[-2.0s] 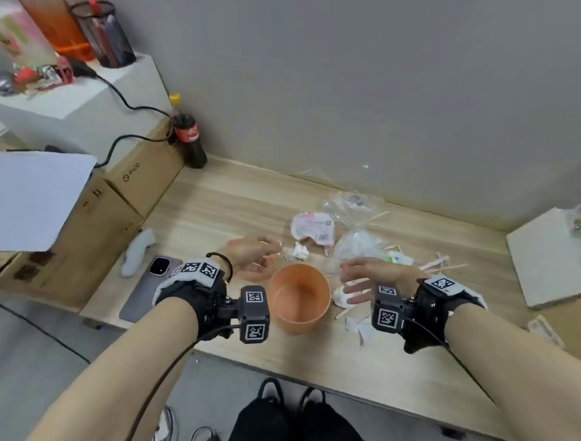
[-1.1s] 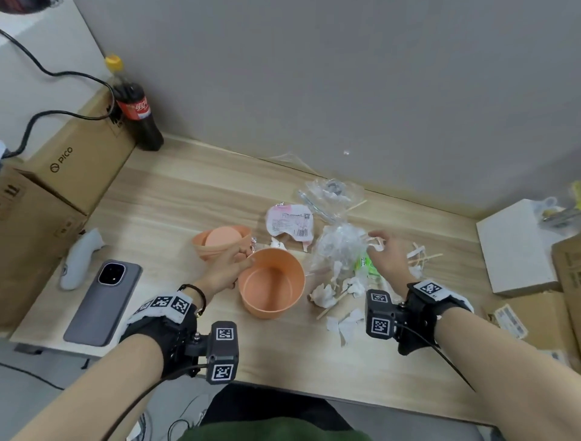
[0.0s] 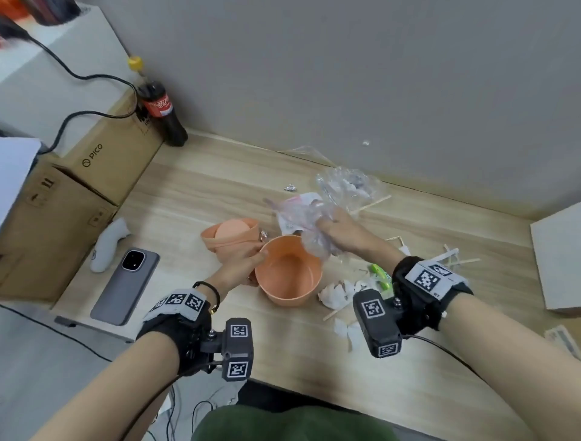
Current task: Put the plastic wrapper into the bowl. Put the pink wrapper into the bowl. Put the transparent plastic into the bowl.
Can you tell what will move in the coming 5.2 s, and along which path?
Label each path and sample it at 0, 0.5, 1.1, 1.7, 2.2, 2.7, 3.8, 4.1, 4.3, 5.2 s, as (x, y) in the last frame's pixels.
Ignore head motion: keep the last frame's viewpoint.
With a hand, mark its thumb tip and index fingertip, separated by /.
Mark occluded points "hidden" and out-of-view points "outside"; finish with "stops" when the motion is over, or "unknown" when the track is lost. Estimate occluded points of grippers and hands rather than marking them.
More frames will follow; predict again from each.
crumpled translucent plastic wrapper: (309, 225) (274, 275) (275, 275) (276, 281) (276, 281) (276, 281) (276, 281) (276, 281) (276, 281) hidden
pink and white wrapper: (296, 208) (296, 208) (296, 208) (291, 213) (295, 191) (282, 240) (273, 275) (282, 290) (289, 285) (317, 276)
left hand: (269, 247)/(274, 247) (268, 264)/(271, 257) (266, 263)/(268, 251) (251, 266)/(255, 251) (248, 265)/(251, 250) (250, 261)/(253, 251) (262, 263)/(269, 253) (271, 261)/(272, 253) (273, 259)/(272, 250) (312, 243)/(306, 244)
right hand: (311, 214)/(310, 225) (280, 291)/(279, 280) (287, 295)/(285, 293) (293, 235)/(293, 199) (307, 202)/(289, 183) (283, 248)/(282, 241) (281, 272)/(273, 269) (289, 286)/(287, 285) (296, 266)/(282, 273) (427, 294)/(465, 288)

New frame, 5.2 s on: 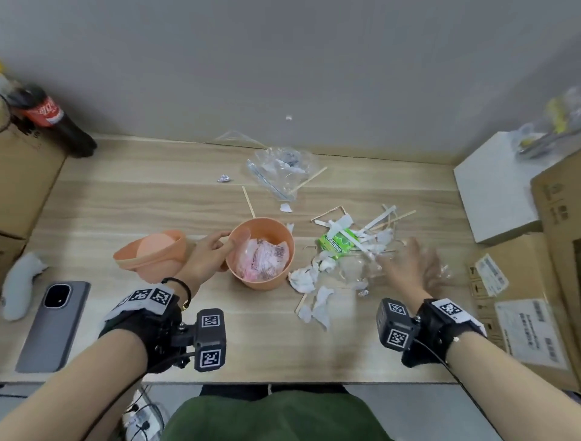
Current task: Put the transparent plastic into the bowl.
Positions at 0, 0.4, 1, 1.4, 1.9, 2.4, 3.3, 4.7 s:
transparent plastic film: (361, 271) (379, 291) (387, 296) (334, 331) (329, 321) (309, 237) (260, 262) (262, 271)
left hand: (245, 233)/(243, 235) (253, 228)/(254, 234) (259, 229)/(261, 233) (254, 235)/(257, 240) (252, 237)/(255, 243) (256, 234)/(258, 239) (249, 248)/(251, 240) (239, 251)/(244, 240)
right hand: (372, 255)/(405, 241) (389, 287)/(406, 272) (404, 289)/(410, 295) (349, 322)/(369, 320) (354, 322)/(356, 309) (304, 233)/(315, 222) (266, 269)/(263, 254) (349, 297)/(369, 283)

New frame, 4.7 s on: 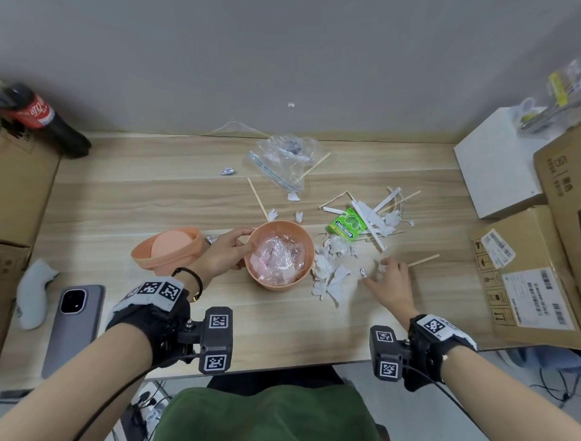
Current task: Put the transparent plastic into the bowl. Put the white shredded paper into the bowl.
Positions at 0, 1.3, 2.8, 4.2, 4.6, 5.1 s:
torn white paper pieces: (337, 283) (337, 282) (258, 273) stops
crumpled white paper wad: (322, 266) (322, 266) (322, 266) (272, 248) (245, 266) (245, 266)
left hand: (255, 243)/(259, 232) (253, 248)/(257, 238) (251, 248)/(257, 239) (265, 245)/(267, 239) (234, 256)/(237, 246) (222, 269)/(224, 256)
right hand: (363, 280)/(380, 265) (336, 293)/(343, 283) (336, 238)/(326, 237) (276, 252)/(266, 235) (337, 221)/(324, 219) (322, 231)/(318, 231)

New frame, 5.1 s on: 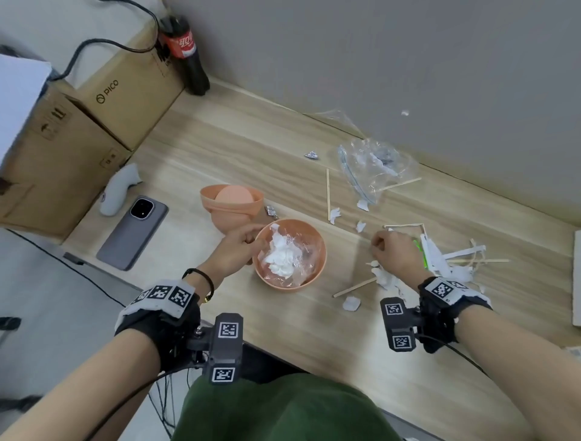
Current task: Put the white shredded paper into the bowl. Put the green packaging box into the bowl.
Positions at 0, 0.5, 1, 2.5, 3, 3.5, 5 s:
small white paper shred: (360, 226) (362, 229) (326, 216) hidden hidden hidden hidden
green packaging box: (419, 252) (419, 252) (419, 252) (424, 208) (337, 232) (323, 257) (334, 254)
long white paper strip: hidden hidden hidden (434, 237) (413, 258) (383, 288) (383, 288)
left hand: (269, 238)/(276, 228) (268, 242)/(277, 228) (293, 220)/(298, 222) (307, 219)/(314, 220) (313, 227)/(310, 227) (307, 234)/(308, 229) (305, 231)/(304, 232)
right hand: (377, 250)/(373, 249) (361, 235)/(362, 227) (320, 224)/(320, 215) (414, 205)/(423, 194) (330, 238)/(333, 228) (311, 266)/(301, 255) (341, 239)/(326, 239)

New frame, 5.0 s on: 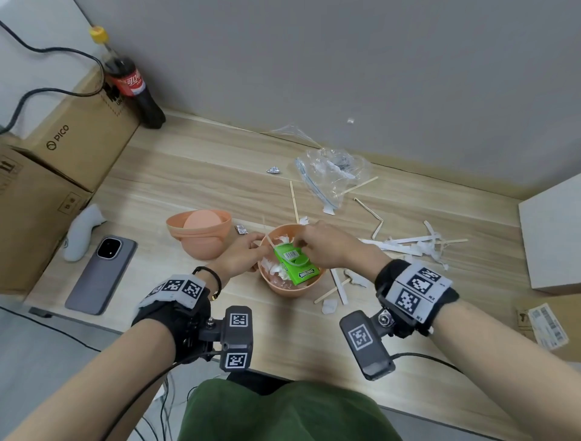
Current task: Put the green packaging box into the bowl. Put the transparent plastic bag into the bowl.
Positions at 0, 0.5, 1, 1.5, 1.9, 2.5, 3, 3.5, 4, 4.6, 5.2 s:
crumpled white paper scraps: (358, 277) (358, 277) (358, 277) (358, 277) (358, 277) (358, 277) (356, 273) (346, 260) (350, 266) (275, 255) (275, 255)
thin white paper strip: (381, 245) (381, 245) (292, 233) (318, 249) (287, 232) (286, 240) (289, 235) (289, 235) (289, 235) hidden hidden
left hand: (275, 244)/(275, 244) (279, 243)/(277, 245) (276, 244)/(275, 241) (275, 251)/(274, 240) (274, 248)/(273, 239) (278, 243)/(276, 239) (276, 243)/(275, 239) (278, 246)/(276, 239) (275, 248)/(274, 244) (274, 245)/(274, 238) (245, 247)/(248, 239)
right hand: (309, 245)/(296, 248) (293, 262)/(292, 256) (316, 227)/(310, 229) (323, 228)/(311, 232) (292, 224)/(287, 227) (305, 256)/(296, 260) (357, 270)/(357, 251) (385, 268)/(379, 264) (355, 269)/(350, 265) (322, 230)/(311, 218) (326, 183)/(331, 165)

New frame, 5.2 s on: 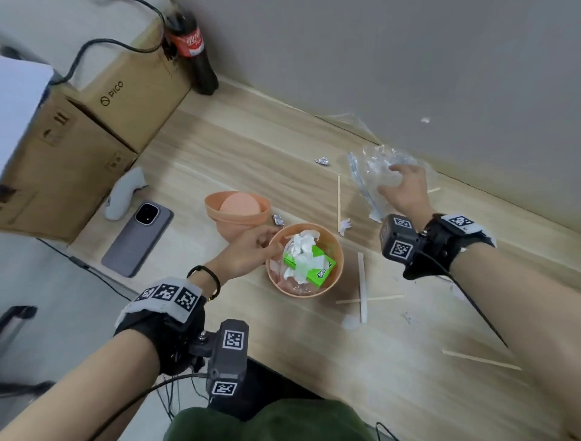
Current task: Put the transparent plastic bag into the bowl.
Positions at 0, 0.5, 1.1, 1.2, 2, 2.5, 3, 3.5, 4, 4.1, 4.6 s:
transparent zip plastic bag: (381, 175) (398, 166) (351, 168) (354, 171) (320, 166) (350, 175) (312, 250) (322, 265) (322, 254) (323, 253) (320, 271)
left hand: (281, 244)/(285, 236) (282, 234)/(291, 228) (283, 233)/(294, 226) (283, 232)/(295, 225) (283, 230)/(294, 224) (291, 231)/(299, 229) (307, 240)/(314, 236) (316, 243)/(313, 231) (309, 248)/(317, 229) (311, 247)/(318, 231) (323, 236)/(328, 232)
right hand: (381, 187)/(391, 167) (390, 176)/(406, 162) (361, 185)/(362, 165) (373, 180)/(368, 168) (326, 179)/(331, 175) (349, 184)/(345, 161) (320, 271)/(326, 234) (349, 264)/(324, 241) (313, 276)/(332, 283) (312, 273)/(322, 270) (343, 260)/(320, 243)

